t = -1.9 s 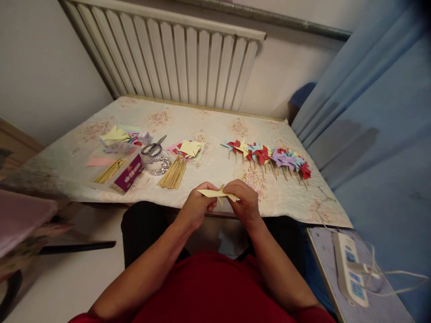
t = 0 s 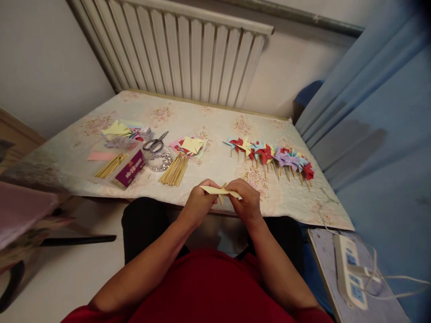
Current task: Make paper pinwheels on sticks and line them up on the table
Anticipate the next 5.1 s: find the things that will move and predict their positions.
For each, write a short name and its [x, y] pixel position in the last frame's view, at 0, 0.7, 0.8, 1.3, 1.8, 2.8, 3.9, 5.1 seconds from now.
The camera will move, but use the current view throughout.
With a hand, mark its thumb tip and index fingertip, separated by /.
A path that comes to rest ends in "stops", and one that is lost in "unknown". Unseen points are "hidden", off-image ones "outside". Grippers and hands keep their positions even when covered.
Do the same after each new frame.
yellow paper pinwheel on a stick: [222, 191] [222, 192] [223, 192] [225, 190] [228, 186] [217, 179] [234, 173] [228, 176]
left hand: [219, 197]/[219, 192] [218, 195]/[220, 194] [217, 195]/[220, 195] [219, 195]/[220, 197] [218, 202]/[218, 202] [212, 199]/[210, 202] [226, 195]/[223, 194] [225, 186]/[222, 189]
right hand: [229, 191]/[224, 192] [229, 190]/[225, 193] [229, 190]/[225, 193] [226, 190]/[231, 187] [229, 189]/[230, 184] [240, 183]/[237, 187] [228, 192]/[226, 195] [225, 194]/[226, 195]

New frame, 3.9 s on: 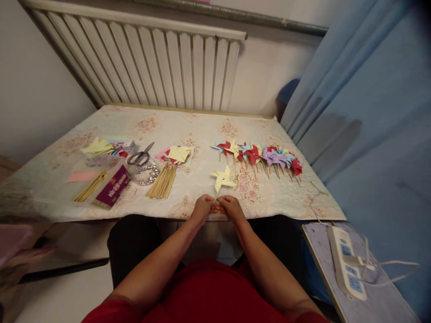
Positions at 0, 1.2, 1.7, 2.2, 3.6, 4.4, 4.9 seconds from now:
yellow paper pinwheel on a stick: [223, 179] [218, 182] [216, 181] [217, 181] [210, 179] stops
left hand: [217, 202]/[214, 201] [215, 193]/[212, 196] [216, 195]/[212, 196] [217, 195]/[214, 197] [216, 193]/[211, 195] [193, 191]/[194, 193] [193, 191]/[194, 192]

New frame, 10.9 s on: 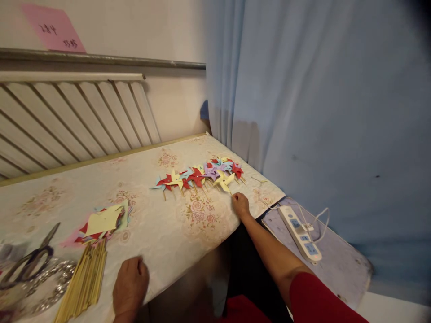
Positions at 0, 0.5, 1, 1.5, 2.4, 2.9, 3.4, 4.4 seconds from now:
yellow paper pinwheel on a stick: [224, 181] [228, 176] [229, 173] [228, 172] [227, 172] [227, 172] [228, 177] [228, 177]
left hand: [141, 262]/[142, 260] [142, 262]/[142, 260] [141, 262]/[142, 261] [141, 262]/[142, 260] [142, 262]/[142, 261] [142, 263]/[142, 261] [141, 266]/[144, 266] [140, 270]/[145, 268]
right hand: [235, 197]/[232, 199] [238, 193]/[235, 194] [238, 191]/[236, 191] [237, 189]/[235, 189] [236, 189]/[235, 188] [236, 189]/[236, 187] [241, 194]/[241, 192] [205, 224]/[205, 224]

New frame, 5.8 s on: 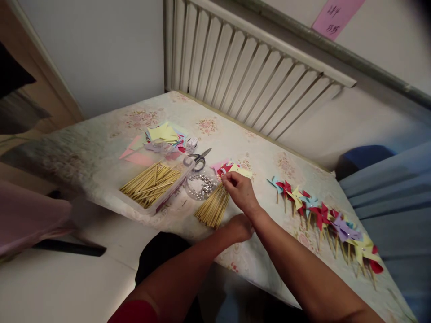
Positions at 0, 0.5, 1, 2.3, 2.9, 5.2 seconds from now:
yellow paper square with diagonal cuts: [240, 171] [240, 171] [240, 171] [255, 188] [251, 194] [249, 201]
right hand: [226, 180]/[224, 182] [251, 184]/[249, 178] [248, 185]/[244, 182] [270, 192]/[275, 194] [261, 197]/[266, 201] [258, 202]/[260, 206]

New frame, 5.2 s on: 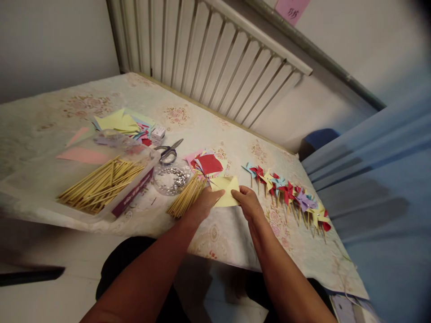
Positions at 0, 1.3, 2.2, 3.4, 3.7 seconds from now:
yellow paper square with diagonal cuts: [224, 190] [230, 191] [243, 188] [237, 188] [237, 189]
right hand: [231, 190]/[233, 193] [234, 190]/[233, 190] [244, 187]/[245, 184] [238, 190]/[237, 188] [238, 193]/[236, 189]

